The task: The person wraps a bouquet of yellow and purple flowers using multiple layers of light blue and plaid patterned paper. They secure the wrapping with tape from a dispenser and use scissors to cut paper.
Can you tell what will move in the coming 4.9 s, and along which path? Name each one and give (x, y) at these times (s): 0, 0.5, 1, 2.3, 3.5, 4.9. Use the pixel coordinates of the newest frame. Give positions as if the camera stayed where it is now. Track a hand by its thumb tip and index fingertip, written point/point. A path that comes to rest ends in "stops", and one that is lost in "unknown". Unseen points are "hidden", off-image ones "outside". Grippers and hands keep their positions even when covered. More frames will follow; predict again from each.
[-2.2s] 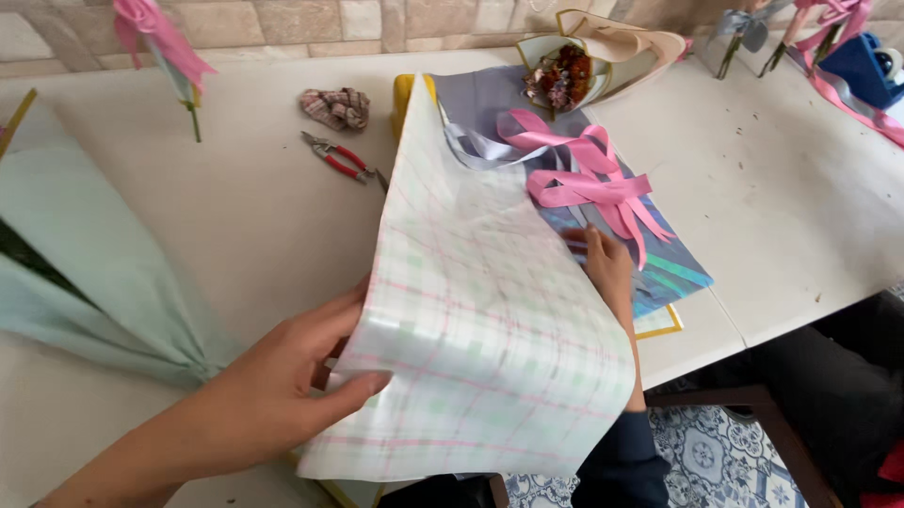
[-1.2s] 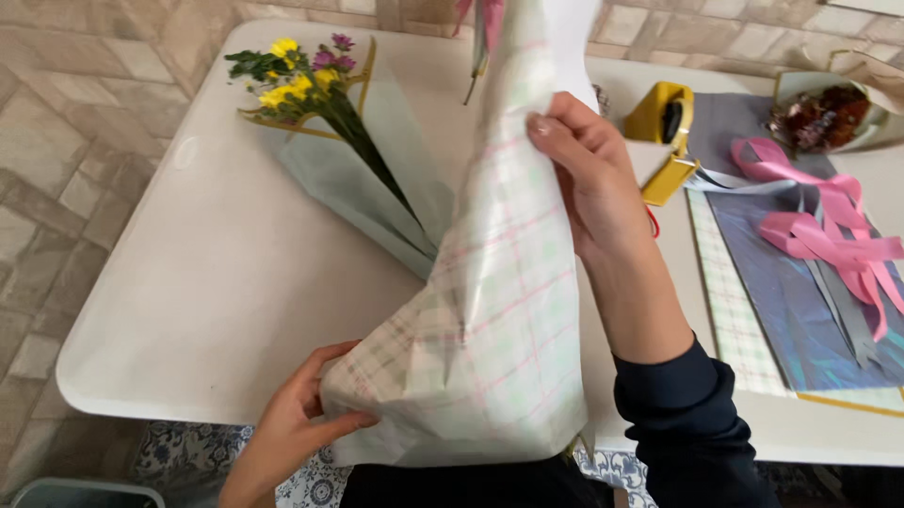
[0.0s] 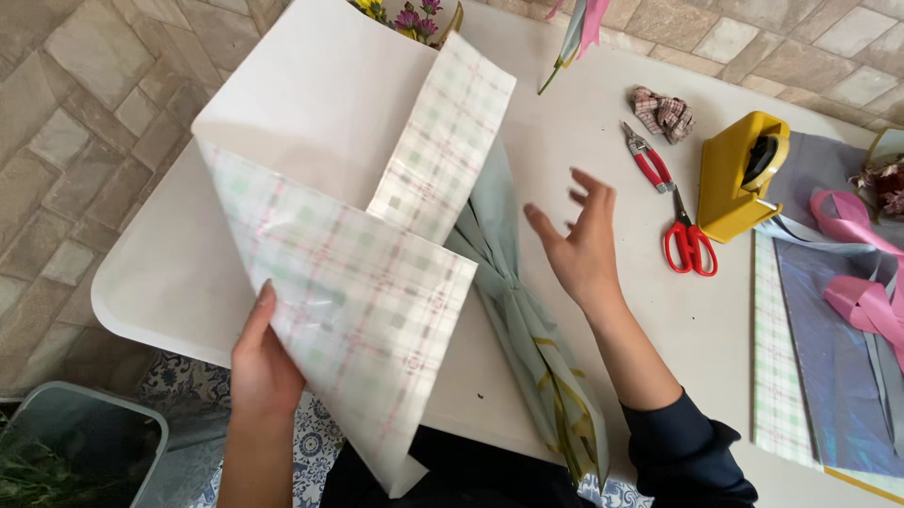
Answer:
plaid wrapping paper sheet: (353, 233) (330, 272) (309, 303) (397, 286) (397, 286) (409, 270)
yellow and purple bouquet in light blue paper: (487, 219) (473, 215) (498, 184) (457, 201) (449, 198) (453, 194)
left hand: (272, 286)/(289, 261) (219, 314)/(243, 283) (222, 332)/(271, 306) (393, 384)/(415, 386) (374, 236)/(356, 199) (506, 254)/(422, 206)
right hand: (529, 210)/(572, 173) (478, 285)/(525, 246) (536, 240)/(539, 217) (470, 267)/(487, 246) (558, 255)/(581, 239) (549, 258)/(561, 223)

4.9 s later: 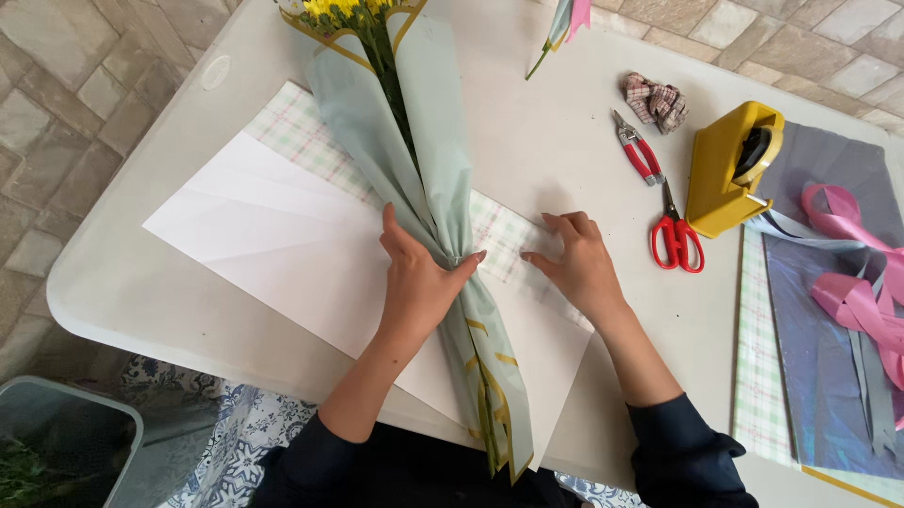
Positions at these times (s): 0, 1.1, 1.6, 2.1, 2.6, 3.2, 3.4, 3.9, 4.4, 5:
plaid wrapping paper sheet: (374, 275) (485, 321) (551, 322) (572, 292) (570, 295) (574, 297) (552, 292) (566, 292) (566, 292) (566, 316)
yellow and purple bouquet in light blue paper: (428, 190) (411, 180) (393, 177) (358, 166) stops
left hand: (480, 256)/(393, 204) (454, 238)/(373, 195) (424, 238)/(354, 200) (382, 246)/(319, 209) (587, 470)/(602, 406) (569, 409)/(549, 333) (568, 405)/(549, 327) (571, 403)/(552, 324) (567, 415)/(554, 337) (540, 494)/(551, 374)
right hand: (528, 258)/(542, 221) (596, 285)/(585, 263) (687, 255)/(698, 278) (737, 267)/(733, 292) (719, 250)/(736, 242) (494, 212)/(483, 173) (500, 161)/(492, 127) (554, 178)/(559, 137) (701, 327)/(703, 287) (740, 487)/(737, 422)

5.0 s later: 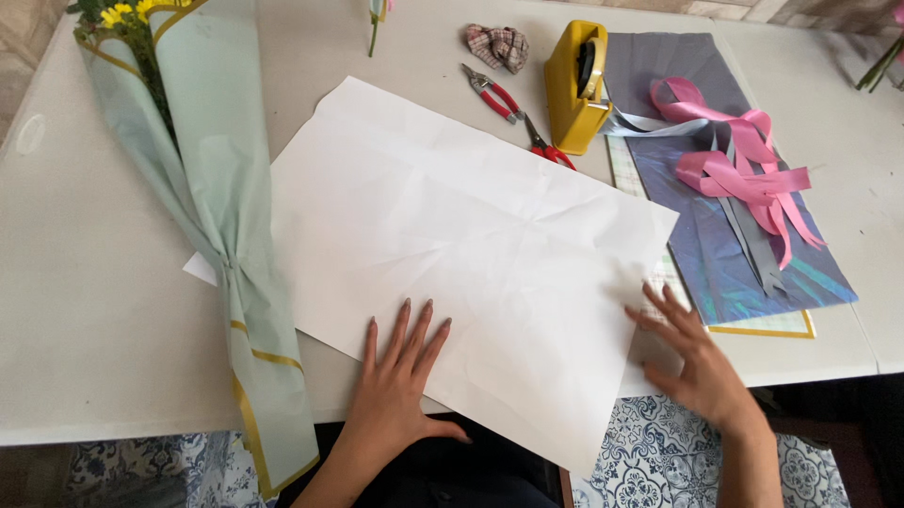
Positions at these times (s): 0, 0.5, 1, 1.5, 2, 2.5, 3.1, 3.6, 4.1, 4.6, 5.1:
plaid wrapping paper sheet: (452, 261) (475, 286) (528, 279) (525, 269) (510, 280) (505, 282) (510, 279) (512, 276) (505, 278) (501, 275) (498, 266)
left hand: (477, 432)/(445, 317) (417, 417)/(442, 348) (394, 349)/(390, 354) (372, 348)/(374, 348) (373, 356)/(370, 347) (369, 370)/(379, 330) (401, 339)/(392, 295) (425, 345)/(409, 299) (419, 353)/(405, 304) (418, 354)/(400, 301) (418, 334)/(412, 289)
right hand: (650, 361)/(629, 305) (672, 394)/(649, 386) (705, 243)/(711, 250) (721, 238)/(719, 224) (691, 276)/(704, 256) (694, 287)/(716, 266) (497, 323)/(491, 274) (500, 319)/(503, 268) (614, 296)/(628, 257) (623, 297)/(655, 257) (418, 344)/(416, 293)

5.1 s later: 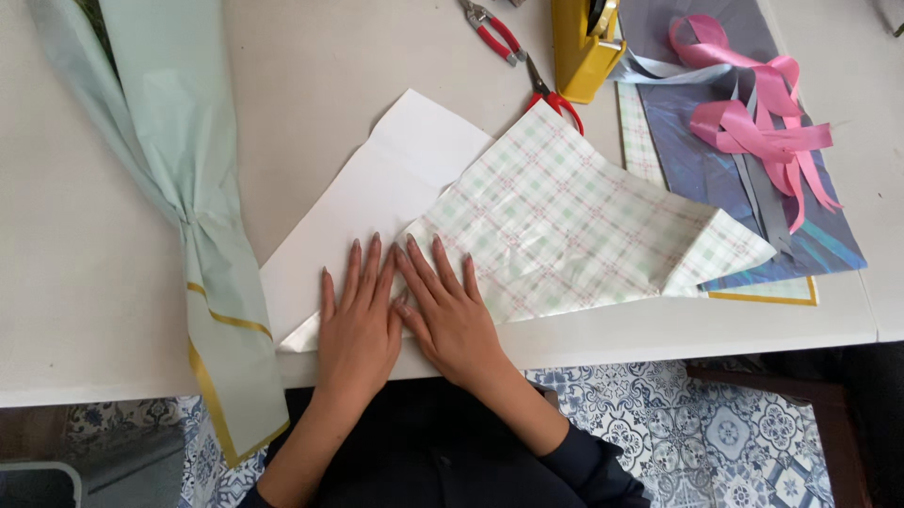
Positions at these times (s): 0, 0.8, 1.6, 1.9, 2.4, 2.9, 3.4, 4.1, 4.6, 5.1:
plaid wrapping paper sheet: (487, 226) (478, 224) (476, 219) (434, 208) (328, 206) (292, 187) (267, 223) (350, 263) stops
yellow and purple bouquet in light blue paper: (169, 134) (169, 134) (169, 134) (144, 143) (118, 100) (178, 115) (171, 109) (197, 98) (228, 88) (255, 154)
left hand: (398, 299)/(392, 250) (403, 292)/(388, 243) (182, 317)/(89, 302) (202, 234)/(122, 221) (139, 184)/(78, 163) (229, 201)/(168, 173) (200, 218)/(175, 187) (247, 204)/(217, 161) (263, 218)/(253, 170) (316, 255)/(308, 214)
right hand: (398, 309)/(396, 254) (624, 289)/(627, 245) (476, 334)/(474, 254) (450, 304)/(392, 270) (358, 291)/(298, 286) (317, 288)/(282, 244) (329, 282)/(289, 231) (184, 146)/(260, 70) (280, 146)/(293, 79) (333, 201)/(325, 124)

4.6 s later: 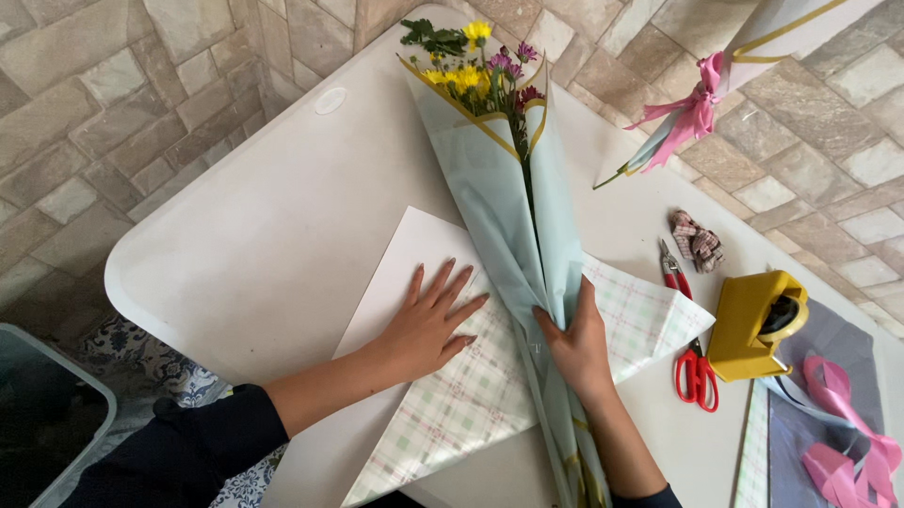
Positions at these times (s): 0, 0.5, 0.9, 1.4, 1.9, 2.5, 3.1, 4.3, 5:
plaid wrapping paper sheet: (480, 346) (480, 346) (480, 346) (480, 346) (542, 458) (620, 362) (593, 338) (538, 409) (524, 393)
yellow and purple bouquet in light blue paper: (530, 254) (528, 314) (529, 324) stops
left hand: (470, 337)/(485, 297) (494, 394)/(501, 354) (482, 395)/(492, 357) (316, 479)/(391, 476) (416, 491)/(442, 493) (587, 421)/(600, 412) (547, 392)/(558, 325) (399, 411)/(437, 382) (404, 405)/(394, 380)
right hand: (535, 309)/(570, 270) (553, 377)/(580, 319) (547, 382)/(568, 320) (597, 455)/(626, 369) (545, 504)/(544, 458) (607, 450)/(602, 463) (616, 426)/(624, 437) (534, 498)/(529, 481) (528, 426)/(534, 429)

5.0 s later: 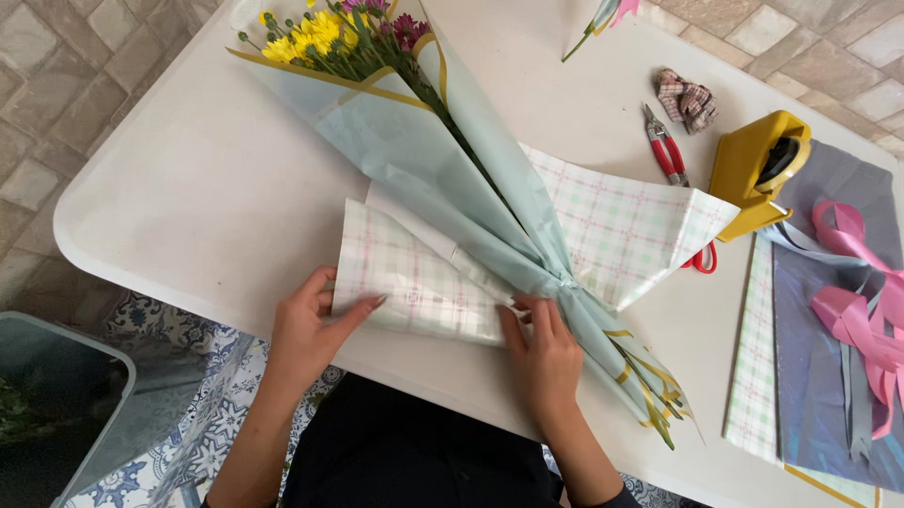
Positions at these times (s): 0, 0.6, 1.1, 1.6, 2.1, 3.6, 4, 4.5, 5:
plaid wrapping paper sheet: (487, 268) (506, 266) (523, 247) (532, 243) (537, 216) (546, 209) stops
left hand: (376, 307)/(364, 286) (370, 273)/(348, 291) (382, 246)/(374, 252) (391, 271)/(373, 221) (454, 216)/(418, 124) (556, 279)/(567, 264) (563, 277)/(564, 269) (565, 271)/(561, 266) (559, 262)/(551, 260)
right hand: (509, 309)/(515, 311) (528, 345)/(533, 314) (548, 332)/(531, 311) (555, 327)/(547, 315) (567, 311)/(569, 296) (569, 315)/(586, 282) (585, 337)/(588, 296) (558, 309)/(590, 257) (570, 298)/(569, 268)

